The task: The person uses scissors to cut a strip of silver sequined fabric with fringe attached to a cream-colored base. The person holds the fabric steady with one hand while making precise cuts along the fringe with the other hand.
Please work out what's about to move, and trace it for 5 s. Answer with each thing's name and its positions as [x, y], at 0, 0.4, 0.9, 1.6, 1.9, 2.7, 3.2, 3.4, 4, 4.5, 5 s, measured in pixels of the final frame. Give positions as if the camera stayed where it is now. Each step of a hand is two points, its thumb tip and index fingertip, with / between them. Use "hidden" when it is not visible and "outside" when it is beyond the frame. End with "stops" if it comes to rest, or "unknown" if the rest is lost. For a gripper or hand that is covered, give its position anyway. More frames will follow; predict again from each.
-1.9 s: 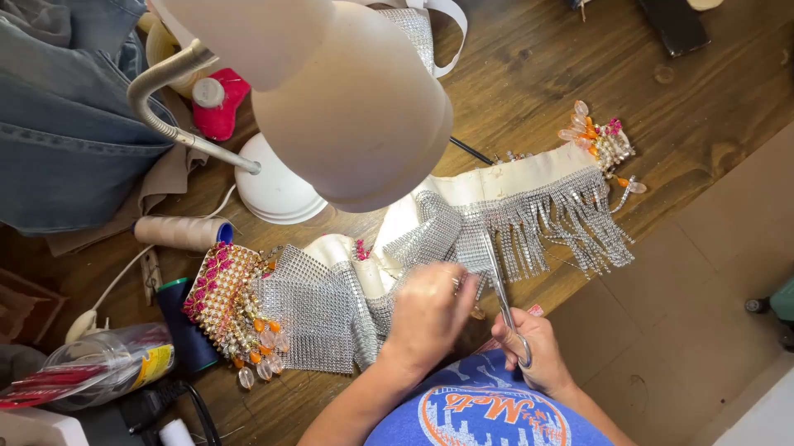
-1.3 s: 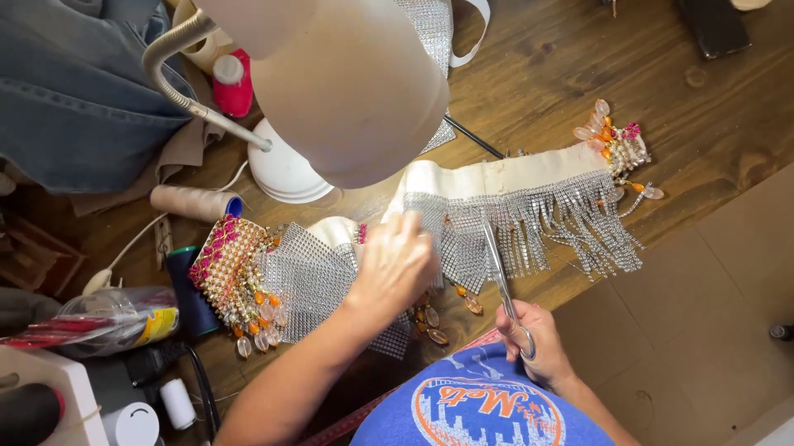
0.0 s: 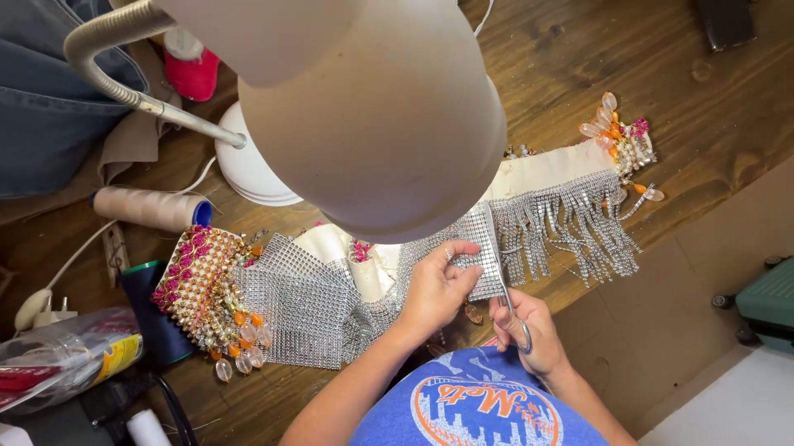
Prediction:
metal scissors: [506, 290] [505, 287] [505, 286] [514, 332] [511, 328] [511, 328] [511, 326] [510, 325] [505, 298] [502, 292] [500, 290]
left hand: [479, 268]/[479, 254] [479, 269]/[479, 256] [478, 270]/[477, 258] [489, 287]/[479, 250] [489, 287]/[479, 251] [490, 288]/[480, 248] stops
right hand: [497, 310]/[493, 319] [491, 308]/[494, 319] [492, 310]/[494, 318] [521, 368]/[500, 364] [517, 365]/[498, 361] [514, 365]/[496, 360] [502, 356]/[504, 369] [497, 358]/[505, 369] [504, 325]/[489, 324] [490, 313]/[488, 319] [484, 313]/[483, 321]

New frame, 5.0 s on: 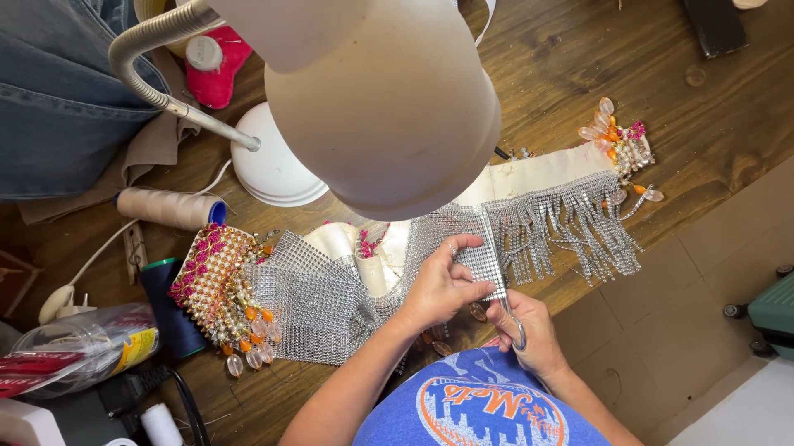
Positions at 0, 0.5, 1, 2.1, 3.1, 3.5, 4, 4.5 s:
metal scissors: [504, 286] [517, 316] [513, 323] [506, 293] [511, 303] [514, 325] stops
right hand: [489, 308]/[488, 318] [528, 354]/[503, 349] [513, 360]/[504, 361] [503, 318]/[494, 321] [516, 328]/[498, 333] [522, 374]/[505, 368] [503, 362]/[509, 367] [496, 366]/[511, 370]

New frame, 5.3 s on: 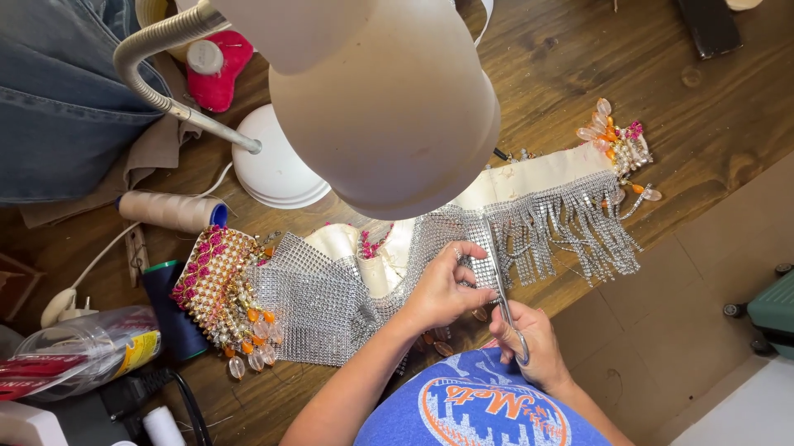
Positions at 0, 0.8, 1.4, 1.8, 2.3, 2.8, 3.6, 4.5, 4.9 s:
metal scissors: [502, 295] [520, 330] [515, 332] [515, 331] [516, 331] [516, 329] [508, 305] [505, 298] [505, 298]
left hand: [494, 294]/[481, 260] [492, 292]/[486, 255] [493, 298]/[486, 255] [493, 297]/[485, 253] [494, 298]/[483, 250] [495, 287]/[483, 245] [492, 287]/[476, 244] [491, 287]/[475, 245] [492, 285]/[479, 256]
right hand: [490, 320]/[497, 333] [538, 376]/[514, 370] [520, 371]/[510, 373] [525, 370]/[509, 370] [515, 371]/[521, 378] [505, 373]/[519, 375] [498, 335]/[503, 344] [493, 332]/[502, 339] [491, 331]/[500, 341]

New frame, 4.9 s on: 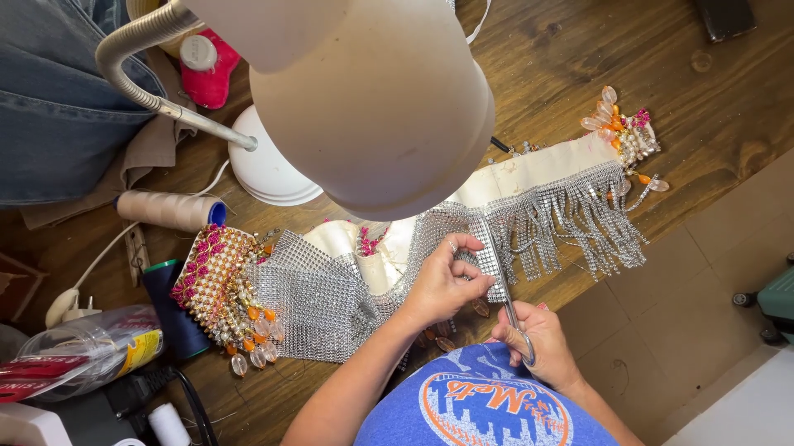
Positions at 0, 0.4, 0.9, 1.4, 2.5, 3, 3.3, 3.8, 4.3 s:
metal scissors: [506, 292] [528, 330] [519, 325] [521, 325] [516, 320] [513, 315] [513, 317] [511, 310] [503, 288]
left hand: [492, 279]/[479, 250] [493, 275]/[481, 249] [489, 284]/[481, 253] [495, 281]/[488, 270] [490, 284]/[478, 260] [491, 283]/[475, 260] [494, 276]/[476, 255] [488, 262]/[484, 276] [487, 266]/[479, 279]
right hand: [492, 326]/[502, 335] [549, 380]/[523, 374] [525, 365]/[517, 368] [528, 371]/[517, 367] [521, 366]/[514, 365] [505, 352]/[512, 357] [499, 353]/[514, 361] [513, 353]/[510, 355] [498, 313]/[493, 323]

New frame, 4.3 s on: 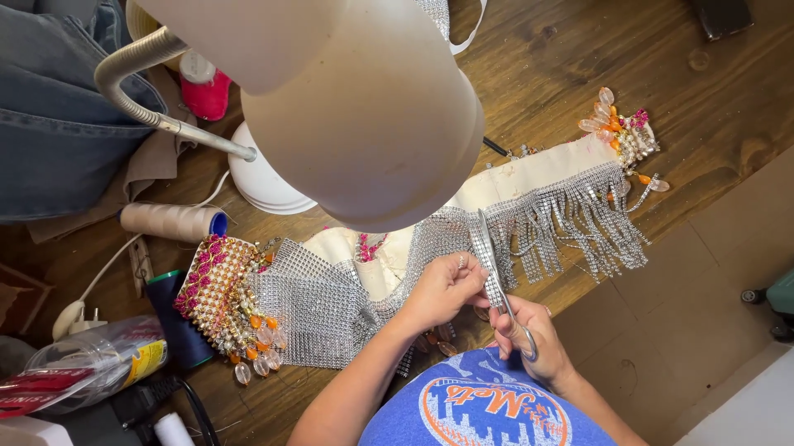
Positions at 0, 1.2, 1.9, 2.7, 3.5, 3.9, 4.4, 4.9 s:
metal scissors: [504, 294] [518, 317] [522, 331] [520, 329] [520, 326] [508, 318] [503, 313] [503, 312]
right hand: [500, 318]/[495, 329] [533, 352]/[507, 349] [524, 371]/[521, 374] [515, 366]/[519, 371] [535, 376]/[526, 376] [506, 349]/[501, 350] [495, 336]/[499, 349] [508, 342]/[492, 340]

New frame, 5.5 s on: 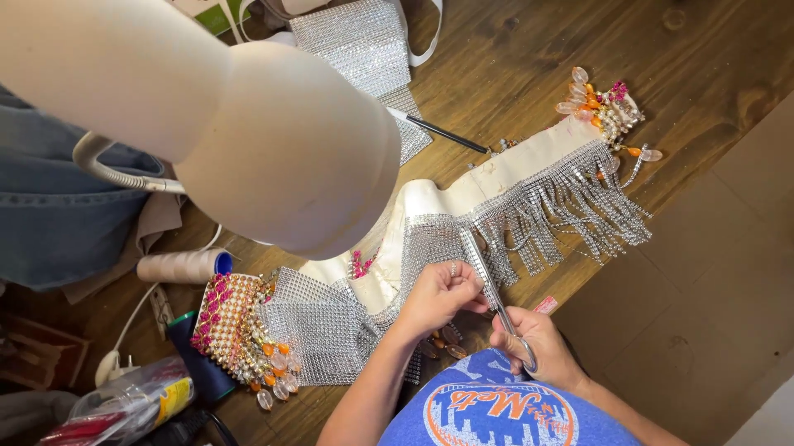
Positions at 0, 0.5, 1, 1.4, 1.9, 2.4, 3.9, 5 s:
metal scissors: [499, 305] [515, 315] [525, 333] [526, 333] [526, 334] [520, 332] [514, 324] [508, 322]
right hand: [486, 335]/[500, 340] [527, 348]/[508, 349] [543, 384]/[531, 378] [528, 379]/[539, 380] [529, 382]/[545, 384] [524, 383]/[533, 378] [516, 364]/[523, 367] [504, 359]/[516, 363]

